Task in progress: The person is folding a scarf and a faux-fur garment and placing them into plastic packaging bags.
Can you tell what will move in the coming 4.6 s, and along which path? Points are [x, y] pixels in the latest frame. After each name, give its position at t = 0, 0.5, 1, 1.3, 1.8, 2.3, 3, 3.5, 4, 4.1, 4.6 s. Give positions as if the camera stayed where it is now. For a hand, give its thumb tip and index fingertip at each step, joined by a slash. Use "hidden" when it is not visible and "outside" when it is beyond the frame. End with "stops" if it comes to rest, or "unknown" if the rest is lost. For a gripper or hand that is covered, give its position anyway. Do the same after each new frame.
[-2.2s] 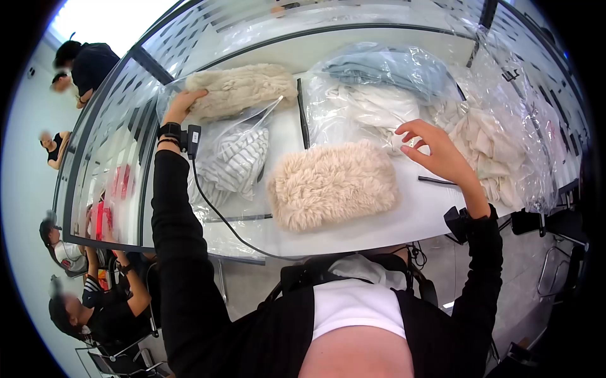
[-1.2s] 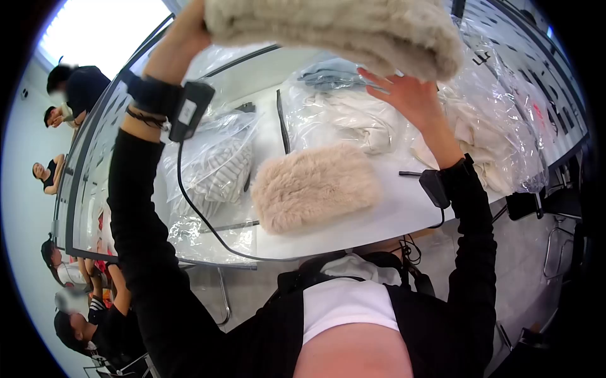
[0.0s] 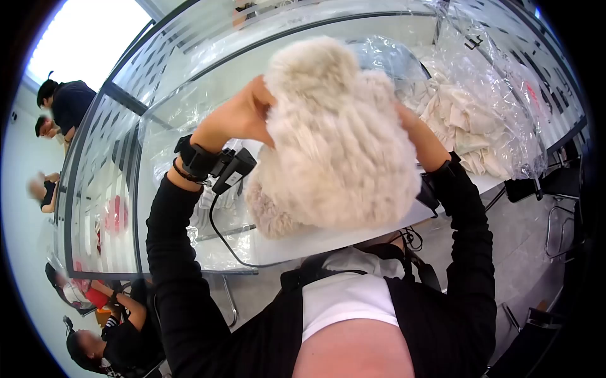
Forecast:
beige knitted fur loop scarf: [336, 142] [313, 102] [319, 105] [316, 87] [334, 102] [335, 102] [319, 97] [303, 103] [411, 109] [425, 128] [426, 145]
left hand: [285, 140]/[297, 114] [252, 85]/[259, 82] [256, 98]/[263, 100] [231, 85]/[239, 86] [252, 99]/[255, 105] [259, 106]/[259, 104] [273, 93]/[280, 83] [269, 85]/[276, 83] [386, 62]/[388, 59] [405, 80]/[402, 71] [349, 81]/[349, 70]
right hand: [366, 94]/[351, 94] [392, 79]/[392, 64] [370, 105]/[384, 61] [408, 71]/[404, 49] [420, 108]/[421, 81] [407, 101]/[413, 73] [325, 58]/[316, 28] [323, 88]/[322, 73] [461, 127]/[448, 119] [465, 149]/[459, 137] [475, 176]/[498, 157]

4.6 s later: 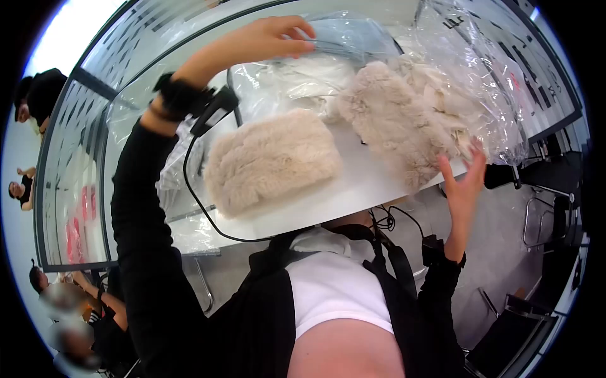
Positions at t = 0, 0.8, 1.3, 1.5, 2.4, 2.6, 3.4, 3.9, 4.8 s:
cream fluffy faux-fur garment: [273, 161] [278, 167] [257, 162] [258, 162] [312, 132] [307, 139] [280, 145] [309, 129] [289, 155]
left hand: [308, 51]/[310, 42] [243, 159]/[239, 148] [206, 149]/[206, 139] [204, 153]/[210, 151] [324, 59]/[338, 62] [309, 50]/[320, 58] [230, 107]/[255, 103] [293, 47]/[315, 53] [230, 165]/[240, 142]
right hand: [449, 157]/[475, 140] [307, 196]/[302, 200] [316, 189]/[312, 182] [310, 186]/[325, 156] [317, 138]/[331, 127] [338, 134]/[345, 130] [306, 158]/[331, 116] [320, 139]/[334, 113] [326, 125]/[329, 116]

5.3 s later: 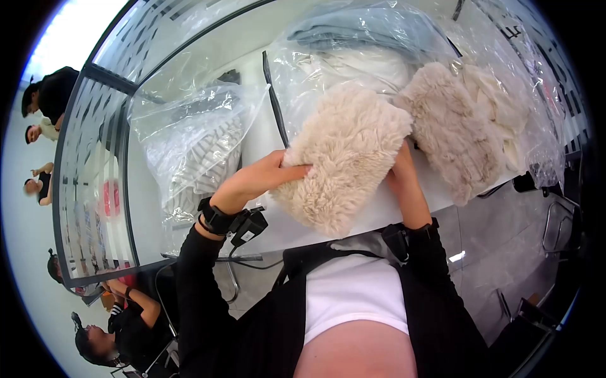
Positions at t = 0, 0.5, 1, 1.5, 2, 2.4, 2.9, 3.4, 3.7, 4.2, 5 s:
cream fluffy faux-fur garment: [343, 159] [341, 158] [334, 161] [323, 144] [326, 145] [337, 149] [340, 157] hidden hidden hidden hidden
clear plastic zip bag: [194, 115] [194, 115] [194, 115] [194, 115] [194, 115] [194, 115] [194, 115] [194, 115] [194, 130] [207, 117] [249, 137]
left hand: [309, 177]/[311, 160] [321, 165]/[319, 141] [316, 157]/[320, 130] [285, 151]/[281, 123] [305, 125]/[308, 115] [322, 139]/[293, 115] [332, 168]/[290, 127] [216, 154]/[222, 137] [166, 156]/[163, 127] [232, 179]/[239, 136] [313, 213]/[369, 193]
right hand: [374, 136]/[374, 123] [381, 132]/[374, 120] [372, 138]/[366, 120] [351, 157]/[350, 129] [361, 156]/[346, 142] [371, 146]/[354, 142] [358, 184]/[352, 149] unknown

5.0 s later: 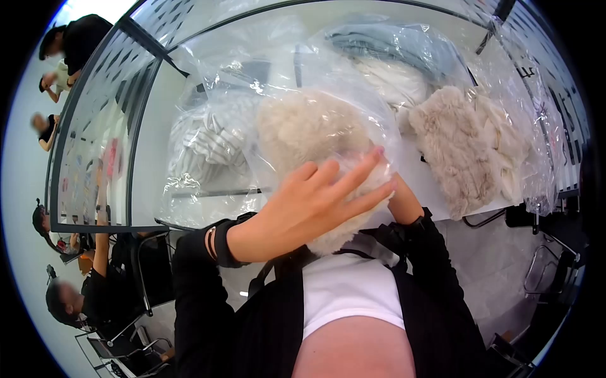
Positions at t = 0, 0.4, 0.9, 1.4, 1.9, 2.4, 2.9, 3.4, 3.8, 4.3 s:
cream fluffy faux-fur garment: hidden hidden hidden hidden hidden hidden [304, 90] [303, 90] [305, 117] [289, 116]
clear plastic zip bag: [289, 109] [302, 107] [260, 108] [288, 112] [311, 116] [339, 109] [324, 123] [329, 124] [320, 157] [314, 162]
left hand: [330, 191]/[384, 180] [283, 185]/[300, 154] [305, 193]/[332, 166] [204, 140]/[165, 111] [273, 148]/[265, 119] [275, 151]/[285, 138] [267, 154]/[272, 135] [281, 153]/[290, 155] [259, 189]/[269, 193] [262, 197]/[273, 195]

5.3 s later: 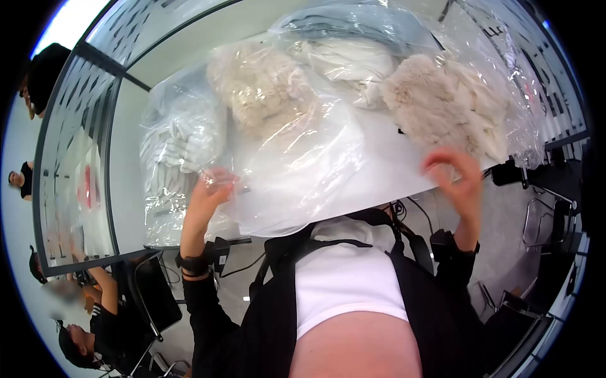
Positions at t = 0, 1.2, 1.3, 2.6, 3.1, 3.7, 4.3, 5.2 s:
beige knitted fur loop scarf: [428, 106] [421, 120] [423, 117] [439, 115] [304, 78] [333, 95] [317, 127] [343, 215]
clear plastic zip bag: [286, 137] [257, 144] [257, 145] [283, 155] stops
left hand: [228, 186]/[225, 173] [222, 177]/[220, 168] [223, 178]/[222, 169] [396, 126]/[425, 30] [245, 88]/[260, 63] [321, 104]/[349, 68] [362, 166]/[400, 139] [272, 231]/[295, 189]
right hand: [438, 173]/[438, 155] [419, 166]/[440, 155] [420, 163]/[444, 149] [461, 158]/[481, 135] [467, 85]/[415, 49] [405, 165]/[373, 89] [376, 164]/[366, 120] [398, 221]/[376, 201]

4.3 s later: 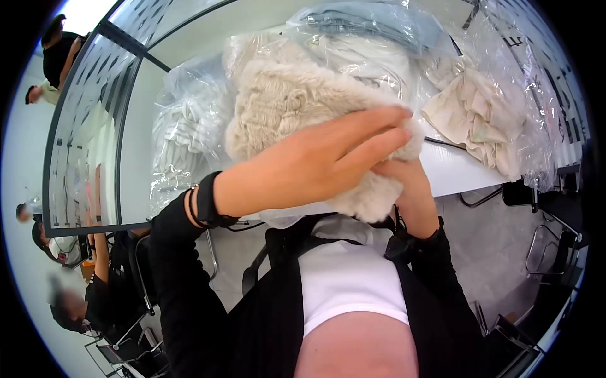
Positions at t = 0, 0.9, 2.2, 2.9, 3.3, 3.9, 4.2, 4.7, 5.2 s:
beige knitted fur loop scarf: [317, 118] [342, 208] [239, 121] [232, 110] stops
clear plastic zip bag: [275, 132] [284, 153] [248, 141] [252, 134] [270, 136] [289, 130] [292, 129] [289, 125] [306, 125]
left hand: [358, 161]/[398, 137] [263, 217]/[289, 177] [305, 210]/[327, 183] [290, 234]/[329, 216] [291, 235]/[319, 212] [365, 184]/[391, 164] [367, 165]/[374, 151] [360, 154]/[356, 151] [336, 161]/[334, 162]
right hand: [373, 162]/[370, 117] [396, 224]/[377, 202] [244, 132]/[236, 125] [269, 164]/[261, 153] [388, 182]/[389, 175] [378, 176]/[378, 164] [379, 160]/[381, 153] [375, 148]/[375, 147] [410, 131]/[416, 131]

